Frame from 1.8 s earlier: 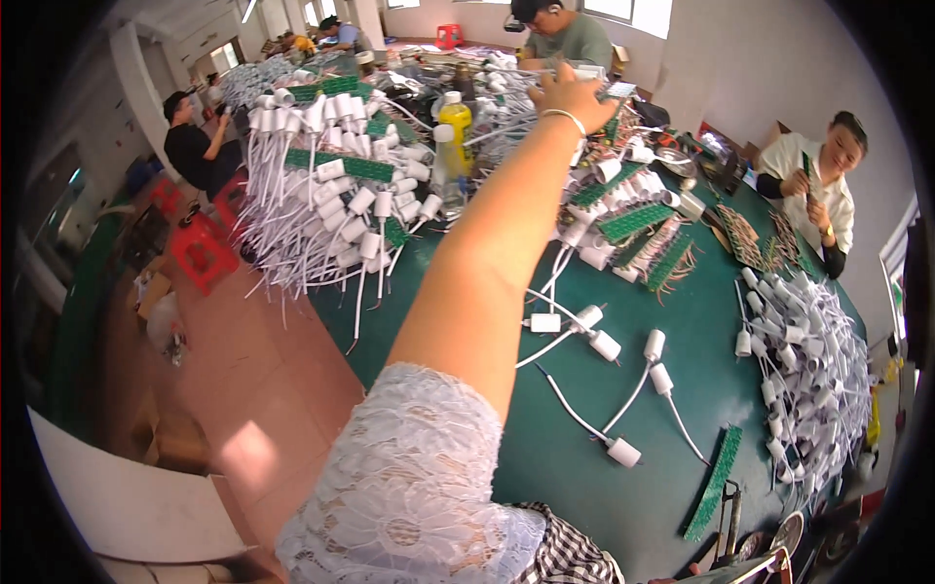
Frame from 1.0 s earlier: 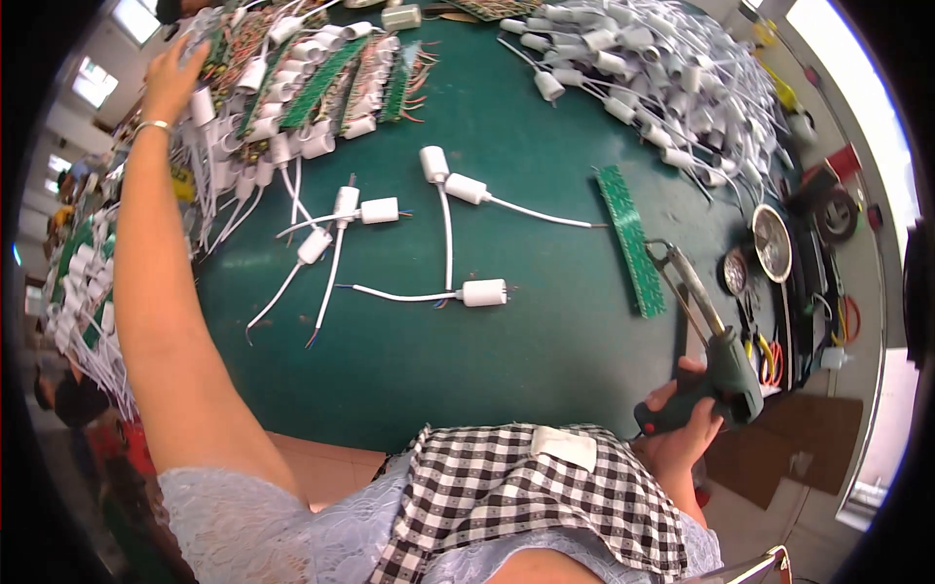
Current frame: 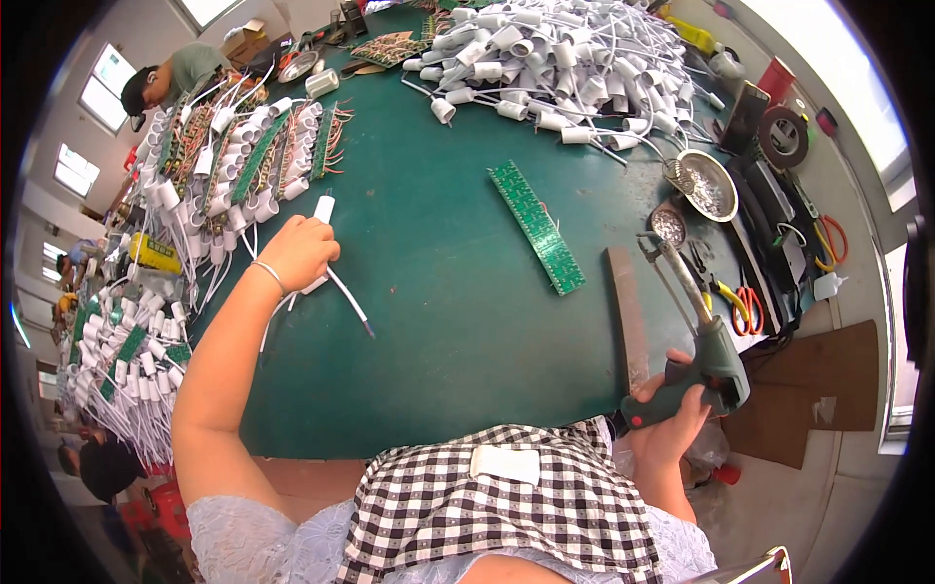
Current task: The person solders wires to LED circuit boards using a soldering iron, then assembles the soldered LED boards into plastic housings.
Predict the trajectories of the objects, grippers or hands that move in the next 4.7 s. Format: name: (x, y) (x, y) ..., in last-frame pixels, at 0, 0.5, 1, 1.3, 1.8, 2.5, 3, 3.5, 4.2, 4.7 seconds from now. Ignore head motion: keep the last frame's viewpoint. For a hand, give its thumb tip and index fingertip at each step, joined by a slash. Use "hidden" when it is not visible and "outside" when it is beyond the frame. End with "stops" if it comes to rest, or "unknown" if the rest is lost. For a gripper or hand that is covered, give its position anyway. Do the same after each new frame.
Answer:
green soldering gun: (717, 358) (736, 382) (732, 368) (754, 394) (778, 389) (733, 332) (684, 193) (630, 182) (601, 329) (600, 327)
green circuit board strip: (536, 228) (521, 250) (464, 351) (484, 348) stops
flat brown metal bar: (628, 321) (628, 321) (628, 321) (628, 321) (630, 344) (561, 332) (530, 342) stops
white plastic housing with cable: (324, 209) (321, 213) (321, 213) (321, 213) (321, 213) (321, 213) (323, 211) (340, 177) (414, 308) (415, 300)
left hand: (332, 261)/(343, 252) (499, 269)/(526, 232) (450, 375)/(462, 316) (481, 402)/(506, 353) (607, 293)/(634, 280) (540, 349)/(535, 322) (341, 208)/(311, 198) (353, 195)/(365, 163) (428, 310)/(426, 305) (427, 302)/(425, 294)
right hand: (698, 386)/(685, 355) (718, 404)/(704, 374) (716, 403)/(708, 357) (742, 419)/(721, 379) (765, 415)/(755, 375) (726, 372)/(701, 332) (690, 238)/(671, 207) (640, 218)/(608, 214) (585, 365)/(578, 332) (574, 367)/(571, 337)

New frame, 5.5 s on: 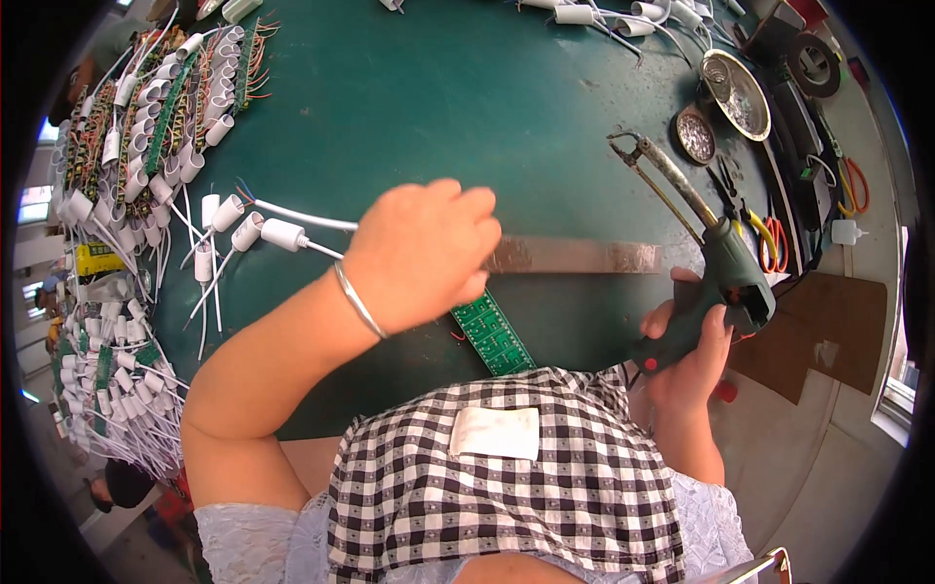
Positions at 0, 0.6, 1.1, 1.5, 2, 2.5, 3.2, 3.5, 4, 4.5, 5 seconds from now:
green soldering gun: (733, 269) (738, 274) (740, 273) (751, 266) (734, 241) (681, 195) (611, 192) (614, 187) (583, 231) (577, 229) (572, 228)
green circuit board strip: (475, 312) (473, 305) (451, 260) (459, 259) stops
flat brown metal bar: (562, 255) (572, 204) (572, 204) (575, 204) (553, 247) (527, 247) stops
white plastic housing with cable: (424, 241) (413, 270) (370, 289) (445, 151) (419, 238) (348, 236) (359, 205) (361, 202) (365, 197) stops
left hand: (472, 269)/(476, 239) (434, 311)/(447, 276) (426, 272)/(376, 197) (484, 178)/(498, 138) (473, 259)/(465, 227) (385, 218)/(370, 208) (383, 209)/(370, 196) (380, 201)/(376, 189) (385, 198)/(383, 189) stops
right hand: (723, 305)/(700, 268) (724, 310)/(705, 267) (730, 314)/(714, 269) (743, 302)/(721, 262) (723, 284)/(704, 236) (680, 247)/(652, 208) (608, 240)/(582, 217) (603, 240)/(581, 214) (556, 287)/(554, 245) (552, 282)/(550, 247) (547, 280)/(547, 252)

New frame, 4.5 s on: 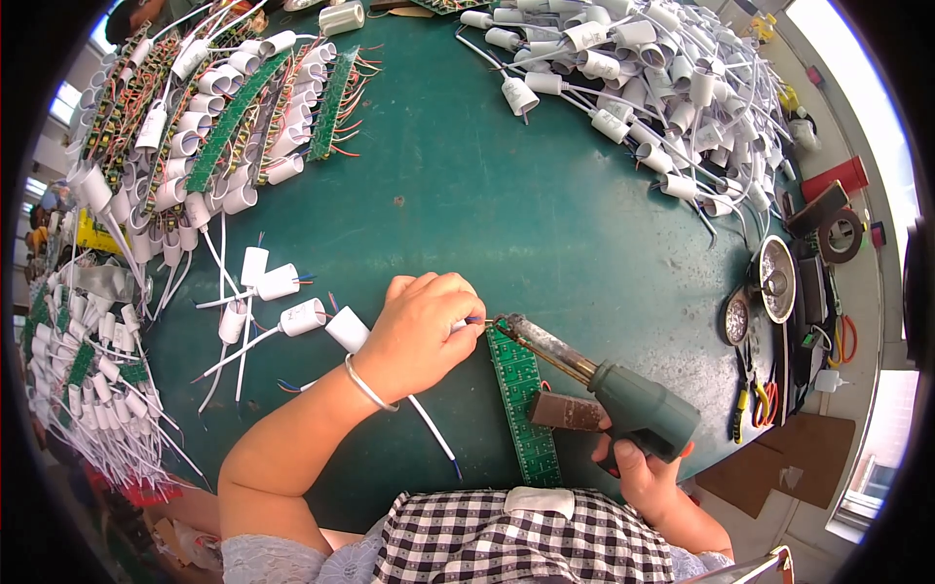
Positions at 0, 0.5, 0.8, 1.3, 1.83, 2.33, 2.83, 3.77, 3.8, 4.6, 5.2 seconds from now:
green soldering gun: (640, 406) (636, 404) (640, 405) (664, 399) (648, 409) (632, 411) (678, 397) (700, 382) (697, 381) (694, 395) (655, 426)
white plastic housing with cable: (348, 328) (348, 328) (348, 328) (348, 328) (348, 328) (348, 328) (348, 328) (352, 318) (354, 317) (437, 369) (446, 355)
left hand: (470, 329)/(470, 324) (471, 329)/(469, 325) (472, 328)/(470, 324) (470, 331)/(469, 321) (469, 337)/(468, 331) (470, 337)/(467, 332) (472, 336)/(467, 331) (395, 322)/(360, 302) (383, 326)/(346, 304) (456, 379)/(462, 371) (473, 354)/(468, 345)
right hand: (613, 449)/(610, 412) (610, 446)/(606, 415) (617, 448)/(612, 415) (637, 442)/(630, 398) (622, 453)/(618, 409) (606, 452)/(605, 417) (650, 437)/(648, 395) (682, 429)/(669, 389) (681, 425)/(667, 387) (672, 435)/(663, 393) (629, 467)/(628, 415)

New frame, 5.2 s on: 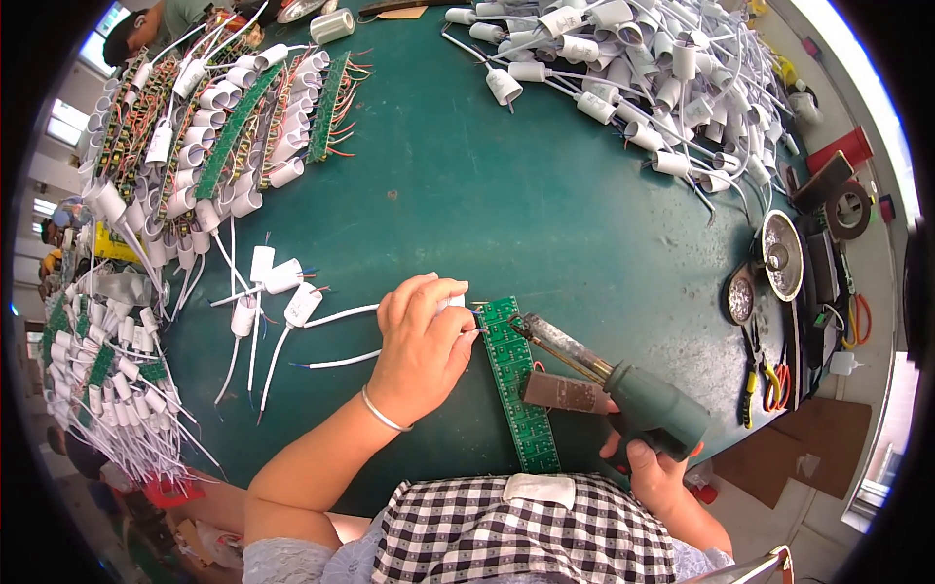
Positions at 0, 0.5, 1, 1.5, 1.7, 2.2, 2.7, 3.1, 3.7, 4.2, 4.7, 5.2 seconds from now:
green soldering gun: (654, 407) (634, 412) (631, 411) (662, 403) (656, 404) (636, 415) (636, 414) (681, 392) (681, 389) (674, 400) (654, 424) (645, 426)
white plastic housing with cable: (302, 304) (302, 304) (302, 304) (302, 304) (302, 304) (302, 304) (302, 304) (302, 304) (310, 297) (446, 371) (454, 359) (460, 359)
left hand: (470, 337)/(464, 328) (464, 336)/(461, 331) (465, 335)/(462, 332) (465, 335)/(461, 332) (464, 336)/(463, 334) (468, 338)/(469, 339) (467, 340)/(472, 338) (482, 335)/(477, 331) (325, 307)/(306, 280) (464, 379)/(469, 370) (466, 356)/(470, 352) (471, 357)/(469, 355)
right hand: (627, 450)/(627, 397) (602, 452)/(610, 410) (596, 451)/(602, 417) (632, 447)/(633, 393) (627, 449)/(627, 397) (604, 455)/(609, 414) (605, 452)/(610, 419) (653, 431)/(646, 391) (659, 432)/(649, 389) (647, 443)/(646, 392) (624, 465)/(625, 413) (617, 468)/(617, 421)

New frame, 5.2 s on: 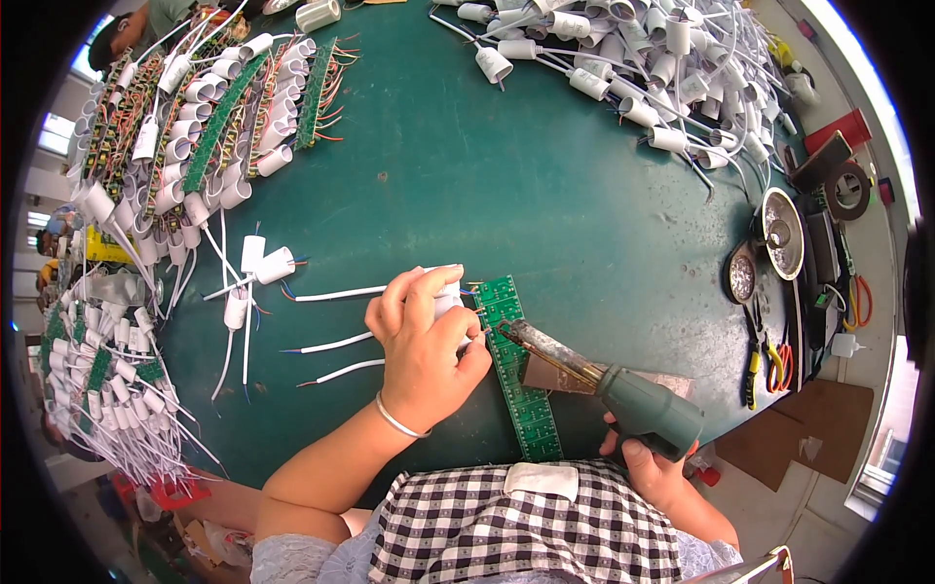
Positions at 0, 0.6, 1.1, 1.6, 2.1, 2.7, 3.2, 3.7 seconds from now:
green soldering gun: (647, 407) (638, 408) (657, 406) (645, 413) (641, 412) (680, 386) (693, 397) (695, 390)
white plastic housing with cable: (275, 264) (275, 264) (275, 264) (275, 264) (275, 264) (275, 264) (280, 263) (324, 385)
left hand: (467, 341)/(464, 339) (467, 341)/(463, 342) (466, 341)/(465, 338) (468, 342)/(468, 342) (470, 343)/(470, 342) (488, 339)/(478, 331) (304, 280)/(284, 244) (338, 335)/(311, 313)
right hand: (620, 452)/(619, 403) (609, 440)/(608, 419) (626, 451)/(631, 392) (618, 453)/(615, 410) (611, 445)/(610, 425) (660, 430)/(648, 387) (672, 437)/(661, 392) (672, 433)/(658, 396)

